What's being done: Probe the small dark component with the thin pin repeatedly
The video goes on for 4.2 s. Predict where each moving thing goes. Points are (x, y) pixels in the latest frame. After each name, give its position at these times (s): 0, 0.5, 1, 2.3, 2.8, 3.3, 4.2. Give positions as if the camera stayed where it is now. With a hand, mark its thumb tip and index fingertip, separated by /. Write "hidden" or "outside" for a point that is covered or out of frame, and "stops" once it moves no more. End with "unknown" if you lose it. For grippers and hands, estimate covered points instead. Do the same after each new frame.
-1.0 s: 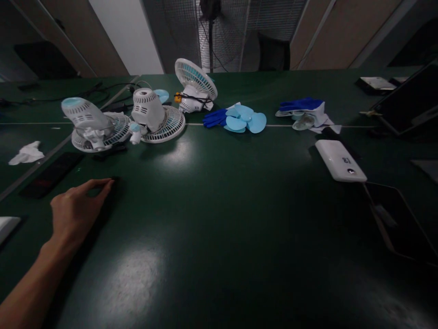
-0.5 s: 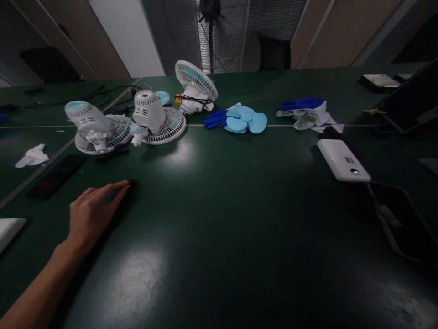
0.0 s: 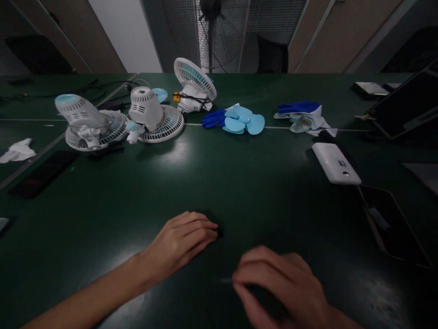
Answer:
thin metal probe pin: (227, 281) (227, 239) (218, 242) (228, 236) stops
small black plastic component: (217, 231) (208, 235) (207, 236) (128, 185) stops
tiny green circuit board: hidden (212, 234) hidden hidden (109, 186) (118, 181) (127, 183)
left hand: (208, 242)/(216, 238) (213, 240)/(218, 233) (214, 243)/(218, 236) (115, 196)/(120, 186) (104, 189)/(104, 184) (116, 187)/(117, 179) (127, 187)/(128, 179)
right hand: (242, 285)/(236, 291) (239, 243)/(233, 245) (231, 245)/(226, 248) (239, 239)/(235, 243) stops

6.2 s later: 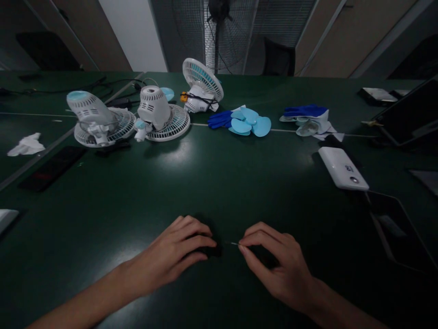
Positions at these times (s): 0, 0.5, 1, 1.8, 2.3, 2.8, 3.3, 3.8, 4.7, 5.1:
small black plastic component: (214, 249) (132, 176) (131, 178) (131, 178) (131, 178) (131, 178) (131, 178) (132, 178) (215, 237) (213, 237)
tiny green circuit board: hidden hidden hidden hidden (111, 181) (120, 176) (130, 176) (130, 177) (220, 237) (220, 238)
left hand: (204, 257)/(217, 248) (127, 182)/(131, 172) (122, 191)/(115, 186) (106, 184)/(104, 183) (110, 184)/(109, 178) (119, 182)/(119, 174) (130, 181)/(128, 173) (129, 181)/(128, 174) (220, 246)/(226, 238) (221, 247)/(227, 239)

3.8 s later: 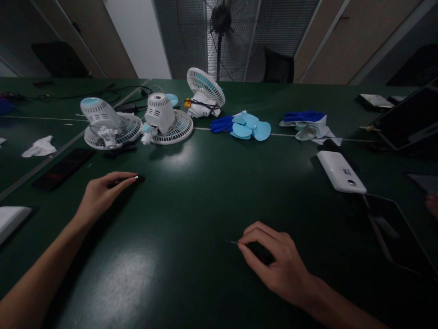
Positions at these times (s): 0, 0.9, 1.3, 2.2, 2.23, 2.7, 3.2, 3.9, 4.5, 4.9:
thin metal probe pin: (233, 242) (235, 239) (232, 240) (231, 244) (231, 244) (231, 244) (230, 243) (229, 246) (228, 248) (228, 249)
small black plastic component: (138, 178) (217, 235) (215, 236) (209, 225) (204, 219) (128, 176) stops
tiny green circuit board: (136, 177) (221, 236) (221, 237) (199, 233) (194, 228) (175, 200) (175, 200) hidden hidden hidden
left hand: (136, 180)/(135, 174) (222, 244)/(228, 236) (223, 245)/(228, 237) (210, 230)/(217, 223) (203, 223)/(210, 217) (128, 181)/(128, 172) (175, 205)/(175, 194) (172, 205)/(180, 200) (114, 179)/(119, 173) (116, 180)/(121, 174)
right hand: (245, 246)/(241, 248) (247, 244)/(241, 246) (245, 244)/(239, 246) (244, 249)/(238, 251) (244, 249)/(238, 251) (244, 250)/(239, 252) (243, 248)/(237, 249) (240, 250)/(236, 251) (239, 254)/(236, 253) (239, 256)/(235, 254)

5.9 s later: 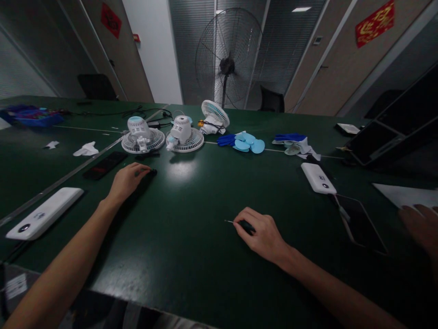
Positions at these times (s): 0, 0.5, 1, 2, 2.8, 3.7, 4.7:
small black plastic component: (152, 172) (153, 172) (153, 171) (152, 171) (152, 172) (229, 217) (224, 215)
tiny green circuit board: hidden hidden hidden (151, 169) hidden hidden (228, 215)
left hand: (149, 173)/(151, 170) (151, 173)/(153, 172) (151, 174)/(155, 171) (151, 172)/(150, 168) (152, 171)/(150, 170) (225, 220)/(232, 218) (227, 218)/(230, 215)

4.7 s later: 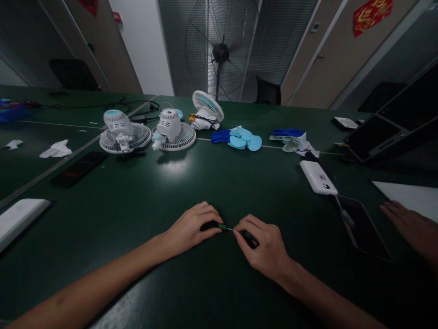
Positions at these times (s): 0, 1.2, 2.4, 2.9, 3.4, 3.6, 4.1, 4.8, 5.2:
small black plastic component: (218, 227) (143, 176) (145, 177) (144, 176) (145, 176) (144, 175) (147, 175) (145, 177) (183, 194)
left hand: (221, 232)/(225, 228) (140, 181)/(142, 172) (146, 177)/(144, 173) (145, 174)/(142, 173) (149, 172)/(144, 172) (147, 173)/(144, 173) (149, 175)/(149, 173) (146, 177)/(146, 175) (182, 195)/(184, 192)

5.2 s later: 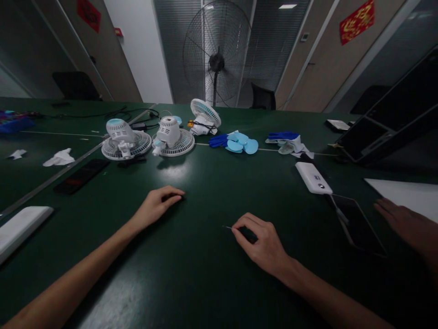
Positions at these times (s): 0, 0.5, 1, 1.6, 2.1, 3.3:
small black plastic component: (183, 197) (219, 224) (217, 223) (219, 226) (218, 225) (135, 180)
tiny green circuit board: hidden (222, 225) (222, 225) (215, 223) (209, 222) hidden
left hand: (182, 198)/(184, 195) (220, 230)/(224, 224) (219, 230)/(225, 218) (221, 233)/(227, 219) (212, 232)/(219, 222) (131, 182)/(127, 182)

